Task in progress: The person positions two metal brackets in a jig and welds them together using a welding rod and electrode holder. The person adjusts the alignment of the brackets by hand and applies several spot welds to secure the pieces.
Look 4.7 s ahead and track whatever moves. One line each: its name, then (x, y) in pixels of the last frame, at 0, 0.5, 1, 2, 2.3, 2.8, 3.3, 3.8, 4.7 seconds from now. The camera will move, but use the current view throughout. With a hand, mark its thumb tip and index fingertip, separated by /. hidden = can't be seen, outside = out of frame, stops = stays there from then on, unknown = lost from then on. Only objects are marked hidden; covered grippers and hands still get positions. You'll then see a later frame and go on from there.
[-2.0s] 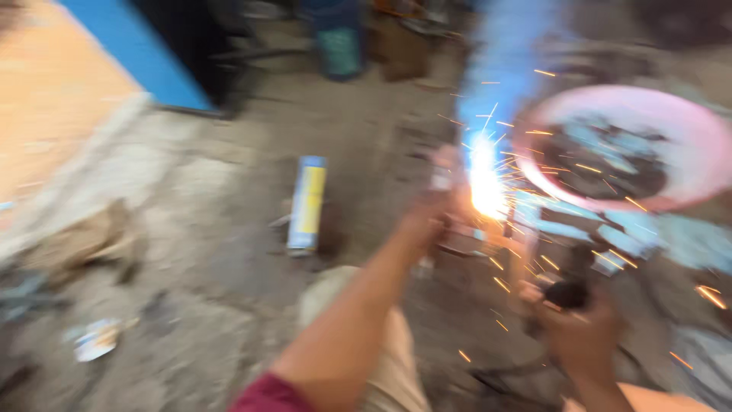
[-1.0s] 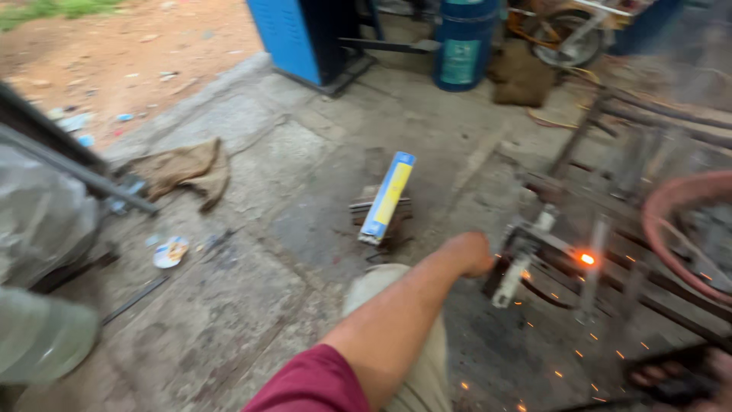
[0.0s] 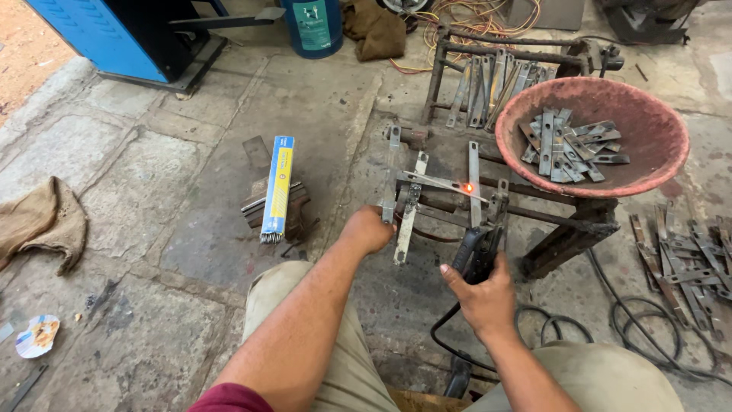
black electrode holder with welding rod: (478, 250) (476, 248) (477, 247) (472, 246) (471, 246) (521, 246) outside outside hidden
H-shaped welded metal bracket: (432, 184) (434, 185) (435, 185) (433, 185) (434, 185) (441, 184) (444, 177) (692, 233) outside
left hand: (394, 227)/(385, 221) (397, 227)/(394, 217) (396, 226)/(391, 218) (396, 226)/(395, 217) (394, 224)/(391, 216) (401, 219)/(394, 212) (379, 205)/(377, 211) (538, 249)/(539, 251) (522, 288)/(518, 288)
right hand: (444, 270)/(471, 256) (441, 267)/(467, 256) (442, 265)/(465, 259) (439, 266)/(466, 248) (439, 266)/(465, 250) (482, 253)/(506, 242) outside/(729, 411) outside outside

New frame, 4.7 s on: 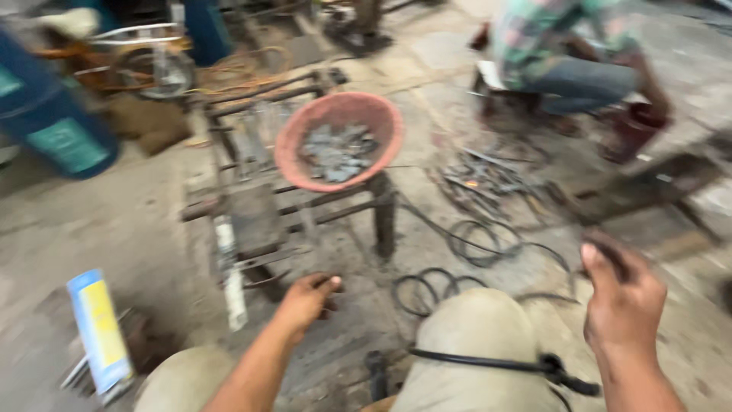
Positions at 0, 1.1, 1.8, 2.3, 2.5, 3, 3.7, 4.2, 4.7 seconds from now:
flat steel strip with end holes: hidden hidden (261, 135) (262, 137) (253, 132) (257, 222) (260, 291) (204, 266) (211, 264)
rusty flat steel strip with end holes: hidden hidden (264, 135) (266, 138) (256, 132) (260, 223) (286, 284) (287, 235) (293, 241)
left hand: (336, 280)/(340, 281) (270, 166)/(262, 177) (255, 165)/(246, 164) (252, 158)/(240, 166) (241, 145)/(242, 154) (252, 253)/(259, 261) (280, 295)/(284, 300) (224, 287)/(200, 276) (227, 287)/(206, 275)
right hand: (588, 251)/(591, 238) (322, 225)/(324, 220) (326, 232)/(325, 231) (324, 230)/(323, 231) (322, 229)/(320, 229) (288, 246)/(290, 239) (286, 292)/(287, 263) (289, 257)/(293, 243) (289, 260)/(292, 250)

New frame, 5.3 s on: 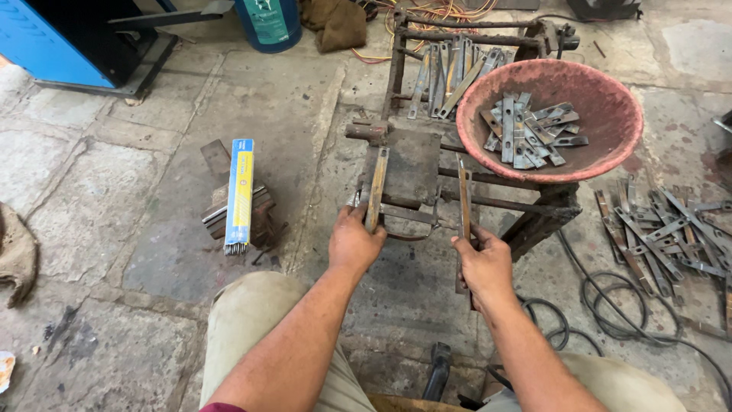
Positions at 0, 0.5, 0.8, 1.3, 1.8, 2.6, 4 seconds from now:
flat steel strip with end holes: (375, 197) (376, 200) (379, 204) (379, 205) (386, 212) (384, 205) (382, 211)
rusty flat steel strip with end holes: (465, 220) (472, 209) (464, 206) (478, 207) (499, 215) stops
left hand: (380, 227)/(364, 202) (373, 245)/(349, 243) (382, 266)/(357, 258) (379, 270)/(357, 261) (375, 243)/(333, 239) (384, 267)/(360, 238) (374, 270)/(332, 250)
right hand: (455, 237)/(461, 223) (464, 209)/(460, 208) (455, 212)/(457, 200) (467, 212)/(470, 200) (490, 216)/(492, 205) (492, 215)/(492, 204) (489, 221)/(494, 211)

